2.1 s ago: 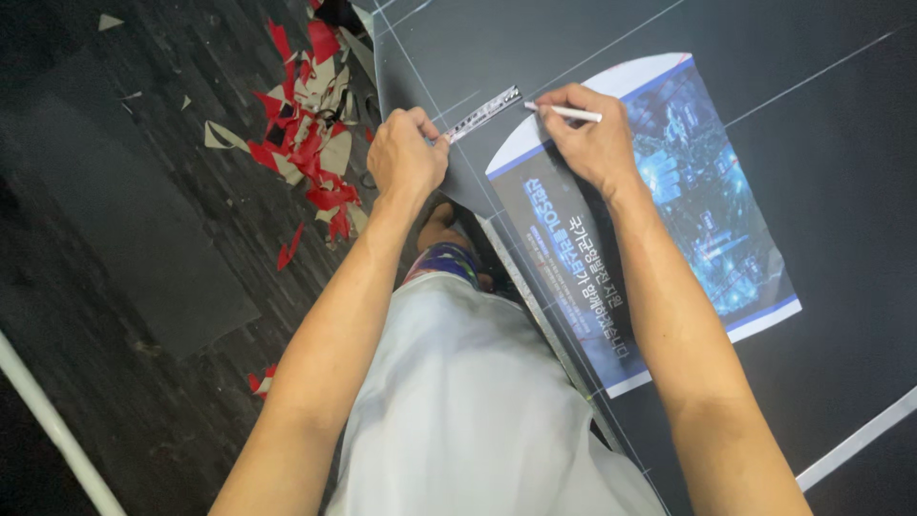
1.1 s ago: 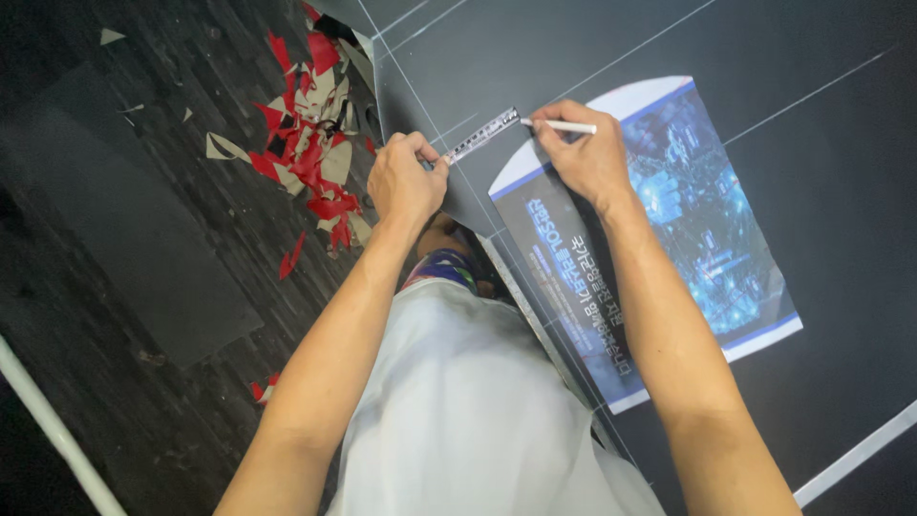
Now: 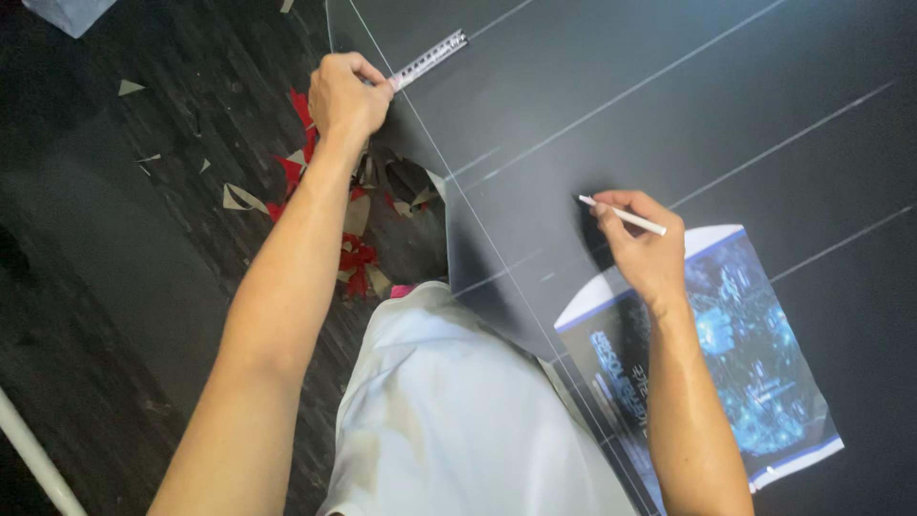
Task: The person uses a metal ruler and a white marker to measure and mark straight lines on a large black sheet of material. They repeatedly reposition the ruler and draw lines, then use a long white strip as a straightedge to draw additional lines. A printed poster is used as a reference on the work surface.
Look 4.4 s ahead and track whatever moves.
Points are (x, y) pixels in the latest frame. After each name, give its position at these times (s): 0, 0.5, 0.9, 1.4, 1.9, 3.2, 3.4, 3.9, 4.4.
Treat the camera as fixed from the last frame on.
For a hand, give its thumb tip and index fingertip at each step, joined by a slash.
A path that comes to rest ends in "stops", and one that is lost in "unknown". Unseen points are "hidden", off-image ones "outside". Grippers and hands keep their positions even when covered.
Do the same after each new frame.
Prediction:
tape measure: (423, 64) (416, 64) (416, 62) (416, 59) (417, 59) (697, 495) (697, 494) (691, 476) (684, 494)
white marker pen: (626, 216) (542, 86) (503, 43) (502, 35) (503, 38) outside outside outside outside
left hand: (389, 84)/(380, 85) (388, 84)/(376, 85) (390, 81)/(376, 85) (388, 79)/(373, 84) (389, 83)/(376, 86) (680, 473)/(685, 467) (681, 478)/(687, 470) (666, 459)/(675, 446) (649, 474)/(650, 468)
right hand: (600, 209)/(600, 199) (517, 82)/(517, 73) (479, 40)/(478, 31) (476, 32)/(474, 29) (477, 35)/(476, 31) outside outside outside outside

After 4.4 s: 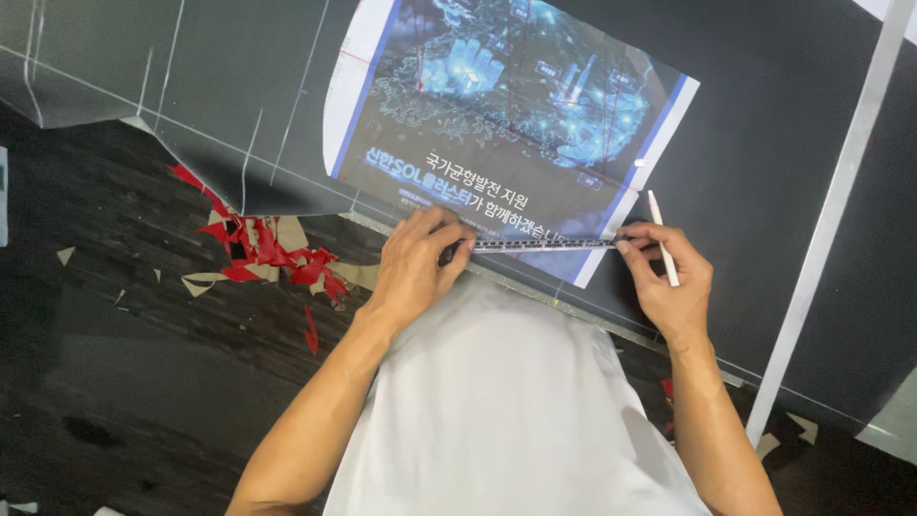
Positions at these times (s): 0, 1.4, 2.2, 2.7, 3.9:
tape measure: (533, 245) (539, 263) stops
white marker pen: (663, 238) (691, 305) (687, 299) stops
left hand: (468, 246)/(467, 240) (439, 233)/(437, 225) stops
right hand: (624, 246)/(632, 229) (649, 303)/(661, 289) (652, 296)/(656, 283) stops

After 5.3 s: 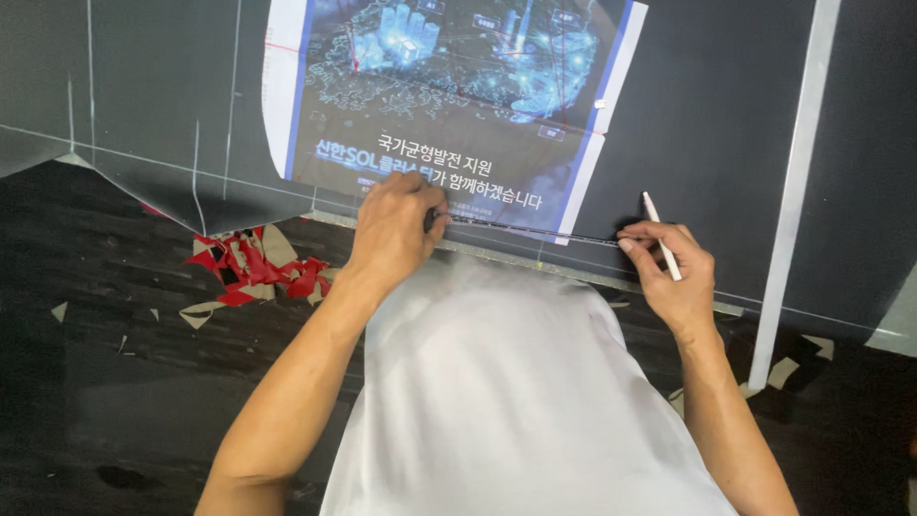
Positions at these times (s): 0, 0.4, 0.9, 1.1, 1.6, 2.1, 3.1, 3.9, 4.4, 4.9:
tape measure: (524, 229) (517, 229) (513, 231) (511, 230) (515, 232) (524, 232) (310, 92) (346, 146) (350, 152) (353, 151)
white marker pen: (661, 236) (651, 240) (646, 238) (646, 238) (646, 239) (647, 238) (617, 56) (479, 33) (389, 37) (403, 41)
blue printed poster: (450, 97) (450, 97) (450, 97) (450, 97) (450, 97) (450, 97) outside outside stops
left hand: (440, 219)/(439, 210) (434, 212)/(432, 204) (426, 213)/(424, 207) (428, 212)/(426, 206) (427, 211)/(430, 206) (452, 217)/(451, 209) (308, 164)/(302, 172) (341, 216)/(335, 218) stops
right hand: (624, 243)/(629, 228) (613, 248)/(617, 230) (607, 248)/(611, 232) (609, 247)/(612, 231) (608, 248)/(611, 233) (610, 247)/(612, 233) (577, 82)/(584, 38) (458, 32)/(441, 20) (363, 45)/(358, 47) (379, 64)/(374, 55)

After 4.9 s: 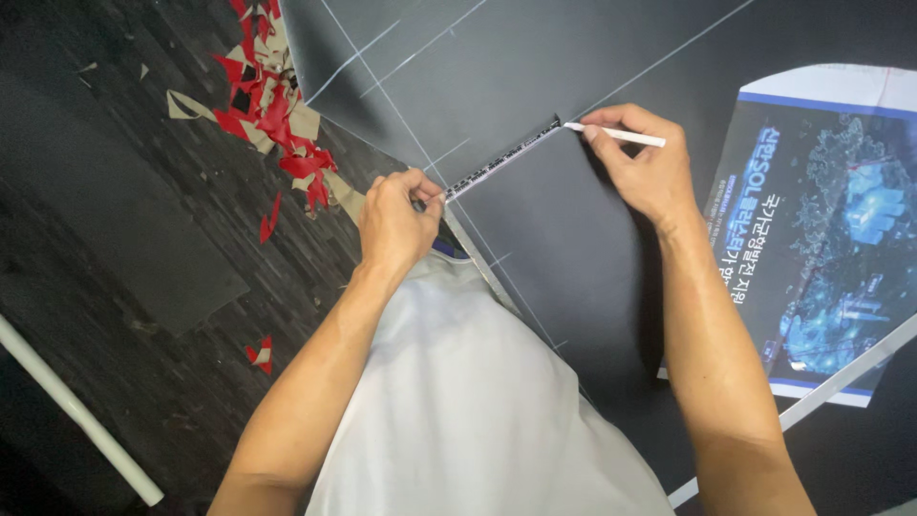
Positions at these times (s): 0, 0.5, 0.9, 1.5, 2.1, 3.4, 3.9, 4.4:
tape measure: (497, 162) (498, 164) (496, 158) (492, 157) (488, 157) outside outside outside
white marker pen: (618, 133) (616, 143) (613, 139) (606, 134) (618, 118) outside outside outside
left hand: (437, 200)/(433, 194) (441, 196)/(434, 193) (441, 195)/(434, 192) (439, 197)/(432, 194) (418, 183)/(415, 179) outside stops
right hand: (585, 131)/(586, 119) (587, 141)/(583, 125) (585, 140)/(581, 125) (583, 138)/(577, 125) (586, 108)/(584, 96) outside stops

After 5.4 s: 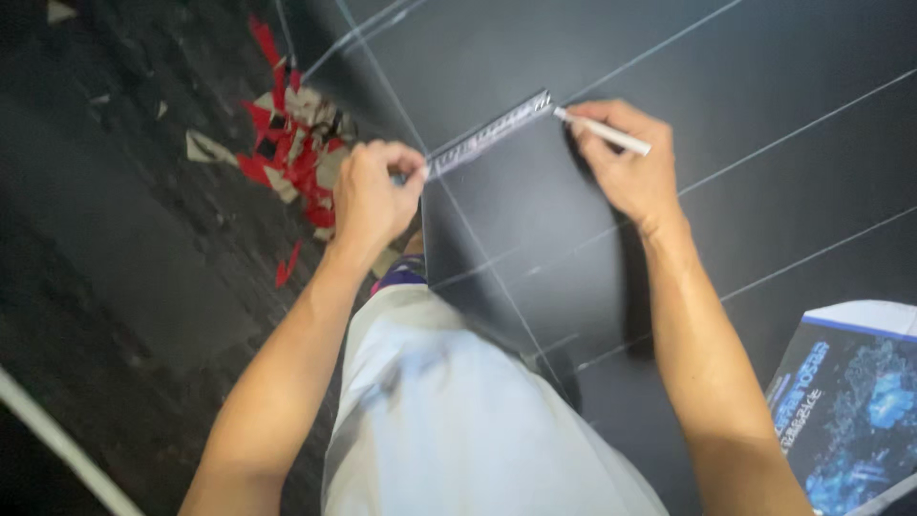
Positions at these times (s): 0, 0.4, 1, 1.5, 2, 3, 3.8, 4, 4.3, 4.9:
tape measure: (483, 139) (482, 140) (390, 5) outside outside outside outside outside outside (681, 300)
white marker pen: (605, 132) (605, 127) (619, 115) (563, 14) outside outside outside (512, 198) (637, 377) outside
left hand: (423, 172)/(420, 167) (421, 173)/(419, 169) (324, 40)/(323, 38) outside outside outside outside outside outside (614, 310)/(620, 301)
right hand: (578, 128)/(574, 115) (573, 119)/(570, 107) (582, 106)/(578, 98) (529, 9)/(525, 2) outside outside outside (516, 102)/(502, 100) (689, 241)/(678, 213) outside

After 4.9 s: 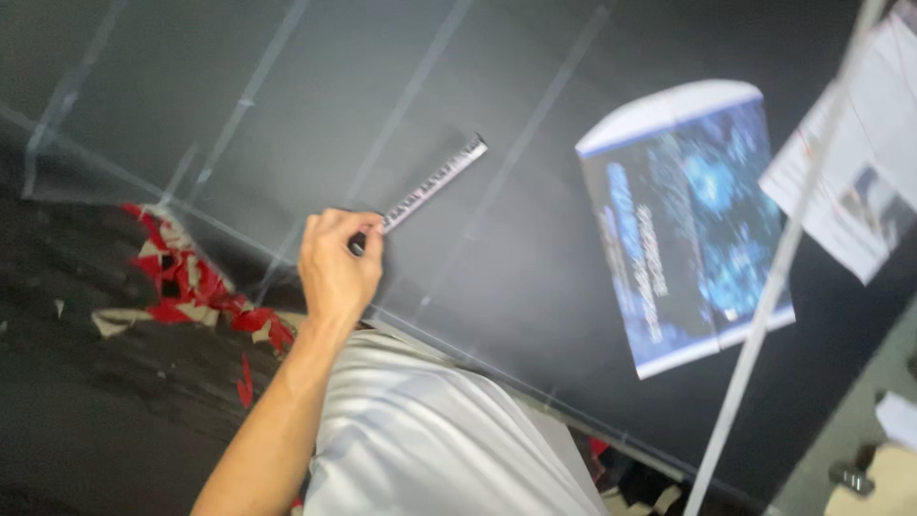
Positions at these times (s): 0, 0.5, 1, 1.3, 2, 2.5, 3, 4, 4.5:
tape measure: (426, 191) (632, 354) (496, 277) (382, 127) outside outside outside outside outside
white marker pen: (609, 381) (812, 459) (613, 236) outside outside outside outside outside outside
left hand: (376, 231)/(375, 220) (577, 329)/(587, 327) (452, 299)/(448, 283) (274, 226)/(260, 213) (46, 82)/(32, 86) (65, 67)/(54, 69) stops
right hand: (695, 378)/(709, 341) (750, 427)/(782, 405) (576, 263)/(584, 253) (504, 26)/outside outside outside outside outside outside

